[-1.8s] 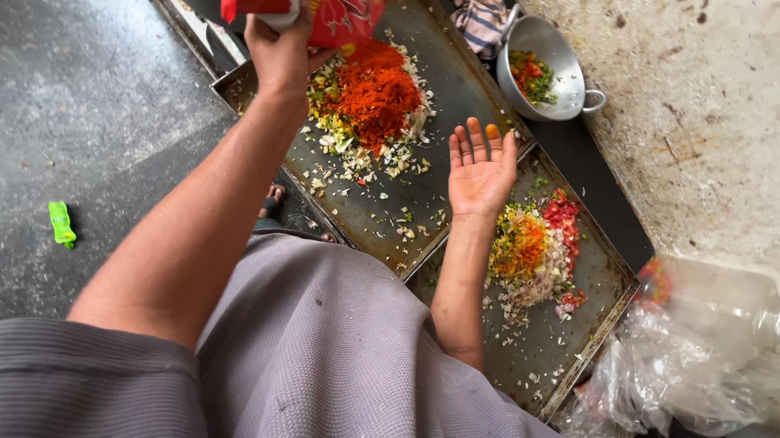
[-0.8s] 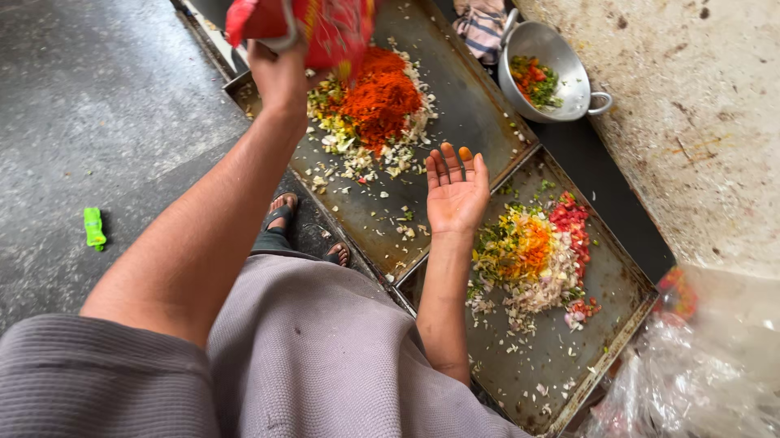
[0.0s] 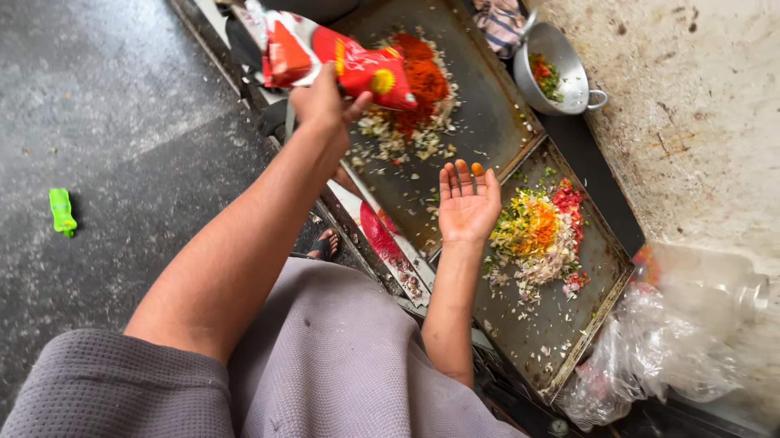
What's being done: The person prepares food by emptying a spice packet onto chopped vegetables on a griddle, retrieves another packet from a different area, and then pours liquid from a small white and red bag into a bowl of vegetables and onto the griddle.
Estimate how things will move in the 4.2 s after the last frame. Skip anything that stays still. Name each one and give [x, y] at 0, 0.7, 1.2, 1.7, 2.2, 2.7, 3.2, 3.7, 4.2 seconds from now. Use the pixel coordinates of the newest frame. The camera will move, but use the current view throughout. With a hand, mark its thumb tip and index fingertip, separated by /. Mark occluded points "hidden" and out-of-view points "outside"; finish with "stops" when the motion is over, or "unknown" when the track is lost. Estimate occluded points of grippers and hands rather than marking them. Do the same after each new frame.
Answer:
red and white chili powder packet: [339, 61] [300, 196] [282, 238] [276, 220] [290, 190] [357, 153] [327, 165] [220, 154] [365, 61]
left hand: [331, 62]/[333, 70] [288, 197]/[305, 203] [266, 235]/[282, 239] [209, 258]/[132, 179] [247, 202]/[246, 172] [355, 163]/[348, 151] [331, 162]/[326, 163] [175, 136]/[191, 127] unknown
right hand: [491, 173]/[477, 169] [397, 197]/[347, 183] [352, 214]/[316, 218] [322, 211]/[291, 206] [329, 182]/[304, 184] [376, 255]/[360, 262] [347, 267]/[336, 274] [275, 177]/[314, 137] [390, 103]/[369, 85]

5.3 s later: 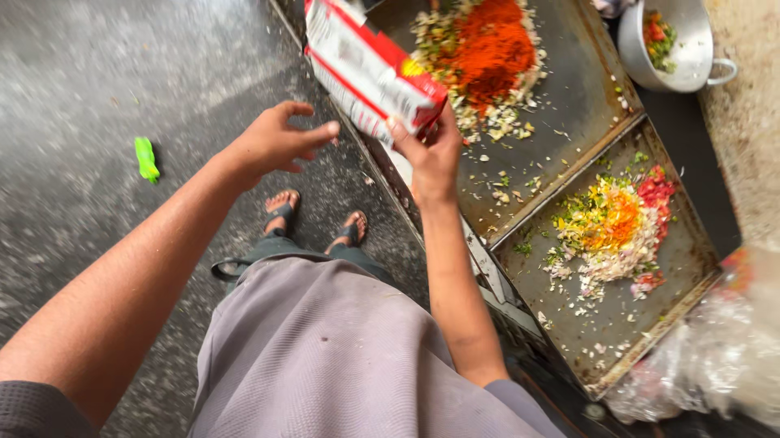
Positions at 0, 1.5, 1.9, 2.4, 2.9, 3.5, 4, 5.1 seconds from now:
red and white chili powder packet: [369, 71] hidden hidden hidden hidden hidden hidden [447, 129]
left hand: [332, 124]/[303, 107] [350, 193]/[319, 212] [506, 305]/[460, 313] [285, 4]/[294, 36] outside outside [315, 46]/[311, 45] [221, 302]/[217, 286]
right hand: [390, 122]/[414, 86] [435, 188]/[461, 192] [418, 232]/[449, 221] [415, 233]/[426, 224] [381, 234]/[380, 229] [409, 161]/[425, 147] [542, 189]/[553, 178] [250, 351]/[259, 327]

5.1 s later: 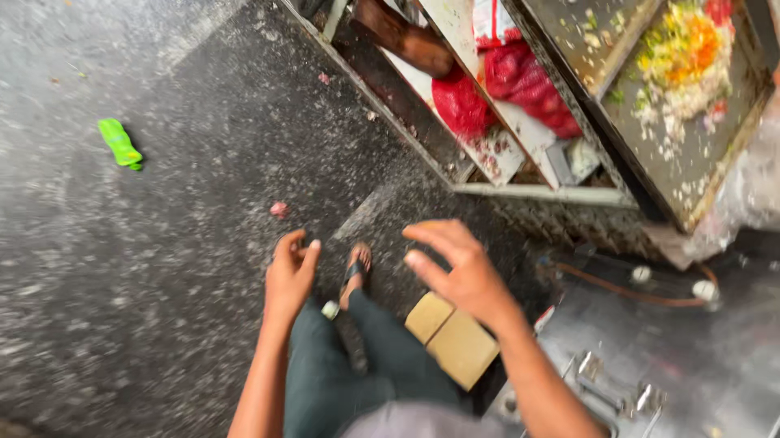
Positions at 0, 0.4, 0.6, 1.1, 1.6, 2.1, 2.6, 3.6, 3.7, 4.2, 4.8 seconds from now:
left hand: [318, 245]/[301, 232] [333, 238]/[320, 228] [325, 235]/[314, 225] [268, 234]/[257, 226] [240, 252]/[235, 246] [232, 231]/[225, 221] [207, 263]/[201, 253] outside outside [189, 32]/[180, 37] [66, 257]/[47, 257]
right hand: [411, 257]/[411, 232] [373, 251]/[370, 232] [368, 260]/[364, 240] [321, 262]/[316, 241] [304, 271]/[297, 250] [311, 261]/[300, 234] [315, 218]/[299, 182] outside outside outside [172, 136]/[163, 96]

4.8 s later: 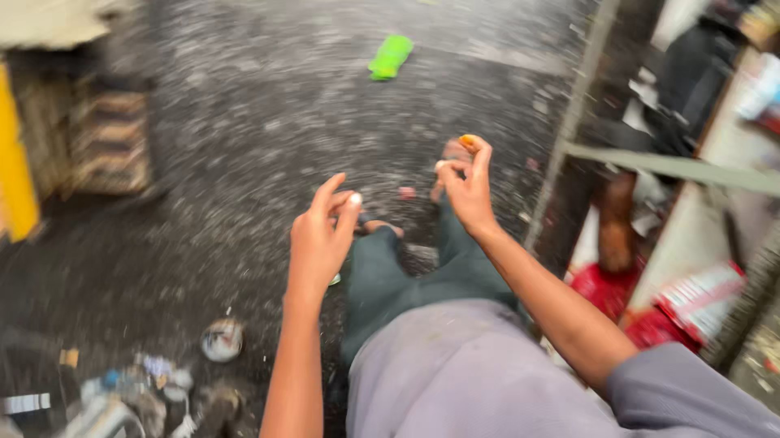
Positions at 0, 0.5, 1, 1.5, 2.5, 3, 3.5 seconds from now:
left hand: [359, 199]/[346, 176] [136, 393]/[129, 372] outside outside outside outside outside
right hand: [454, 164]/[478, 140] [214, 260]/[192, 225] outside outside outside outside outside

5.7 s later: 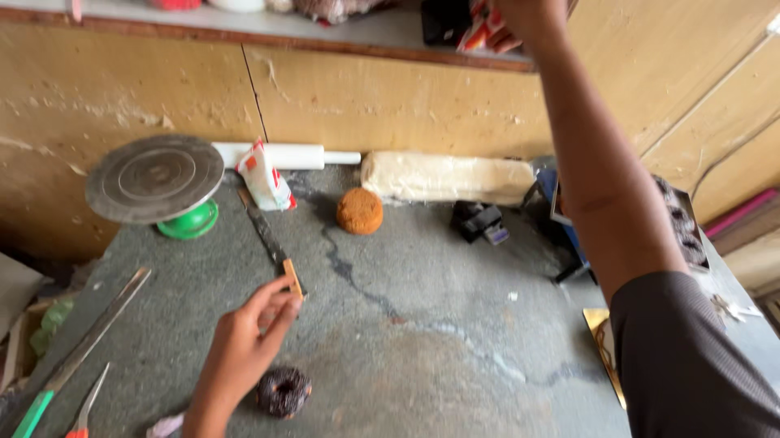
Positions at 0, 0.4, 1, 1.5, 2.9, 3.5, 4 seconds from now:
orange and blue salt packet: hidden [495, 10] [416, 206] [243, 355] outside hidden hidden
left hand: [294, 305]/[288, 280] [332, 312]/[323, 289] [350, 273]/[375, 254] [192, 353]/[243, 325] outside unknown

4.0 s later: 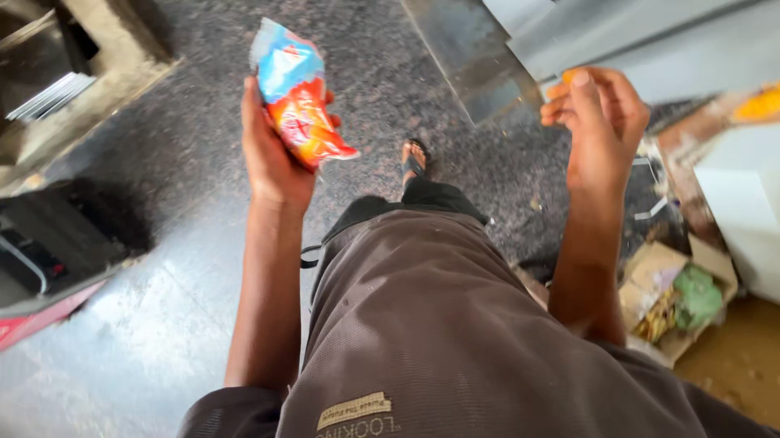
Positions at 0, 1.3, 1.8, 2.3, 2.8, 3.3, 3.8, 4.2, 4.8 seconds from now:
orange and blue salt packet: [296, 97] outside outside [94, 4] [268, 196] [223, 201] [18, 11] outside outside
left hand: [248, 84]/[305, 76] outside outside [101, 56]/[65, 11] [332, 216]/[213, 230] [275, 203]/[173, 225] outside outside outside
right hand: [579, 80]/[571, 81] outside outside outside outside outside outside outside outside

